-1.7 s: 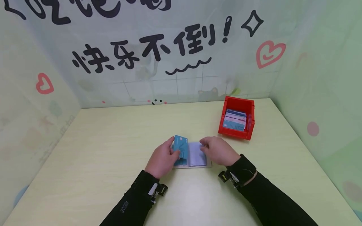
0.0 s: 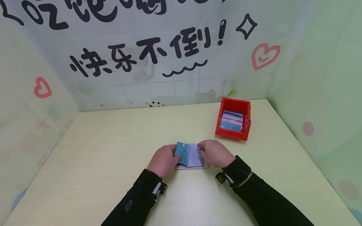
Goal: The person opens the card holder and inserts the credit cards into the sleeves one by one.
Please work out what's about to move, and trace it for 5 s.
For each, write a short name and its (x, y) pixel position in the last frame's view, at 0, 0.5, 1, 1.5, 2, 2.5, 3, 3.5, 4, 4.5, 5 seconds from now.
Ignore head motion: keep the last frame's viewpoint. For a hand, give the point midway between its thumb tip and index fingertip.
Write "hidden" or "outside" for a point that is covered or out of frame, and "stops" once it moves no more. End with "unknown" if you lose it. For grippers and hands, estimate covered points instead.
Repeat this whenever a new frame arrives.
blue credit card: (182, 154) (186, 155) (191, 155) (193, 155) (194, 155) (192, 152) (186, 148) (181, 151) (178, 153) stops
left hand: (178, 151) (180, 154) (183, 156) (187, 159) (188, 159) (193, 155) (184, 153) (176, 146) (172, 148) (171, 153) (173, 155)

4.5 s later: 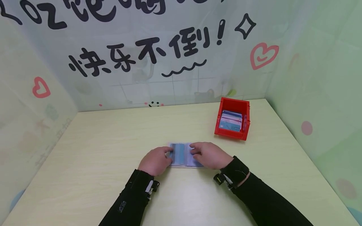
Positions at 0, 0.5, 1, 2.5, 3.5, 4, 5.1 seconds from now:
blue credit card: (230, 126) (230, 126) hidden (225, 124) (233, 117) (194, 146) (187, 152)
right hand: (188, 151) (188, 150) (208, 129) (224, 123) (228, 110) (192, 138) (184, 147)

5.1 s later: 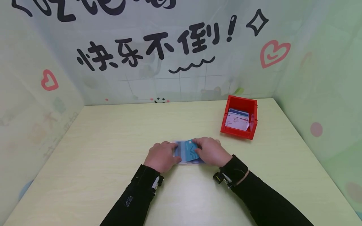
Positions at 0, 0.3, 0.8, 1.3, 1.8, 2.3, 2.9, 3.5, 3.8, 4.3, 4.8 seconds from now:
blue credit card: (193, 150) (192, 150) (190, 151) (186, 151) (184, 152) stops
left hand: (177, 151) (177, 151) (175, 148) (175, 149) (176, 149) (176, 150) (176, 150) (176, 139) (176, 136) stops
right hand: (190, 145) (190, 150) (189, 154) (186, 156) (186, 156) (186, 157) (185, 157) (214, 126) (228, 120) (230, 124) (231, 122)

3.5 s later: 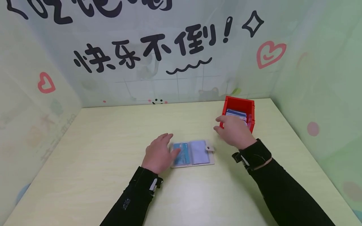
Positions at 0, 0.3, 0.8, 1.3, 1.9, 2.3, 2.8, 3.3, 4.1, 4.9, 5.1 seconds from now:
pink patterned card: (234, 123) (234, 123) (230, 122) (228, 121) (227, 120) (227, 120) (231, 117) (234, 115) (198, 137) (184, 144) (183, 145)
left hand: (174, 140) (174, 136) (175, 135) (175, 134) (176, 134) (175, 134) (175, 135) (176, 135) (183, 137) (177, 137) (176, 138)
right hand: (211, 126) (225, 121) (227, 124) (229, 122) (228, 122) (227, 120) (228, 117) (231, 109) (199, 130) (197, 140) (197, 144)

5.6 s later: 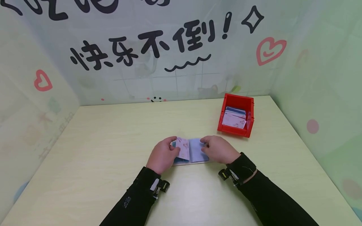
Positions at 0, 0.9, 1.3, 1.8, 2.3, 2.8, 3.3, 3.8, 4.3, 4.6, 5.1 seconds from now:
left hand: (176, 141) (178, 142) (180, 142) (180, 142) (179, 141) (179, 145) (182, 149) (183, 150) (182, 151) (183, 151) (178, 150)

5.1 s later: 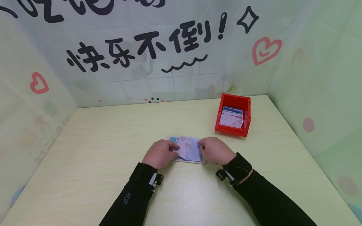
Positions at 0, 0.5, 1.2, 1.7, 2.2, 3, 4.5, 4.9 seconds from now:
pink patterned card: (183, 148) (182, 147) (183, 145) (188, 148) (192, 150) (191, 149) stops
left hand: (176, 150) (176, 150) (175, 147) (179, 150) (186, 150) (171, 140) (171, 146) (171, 146)

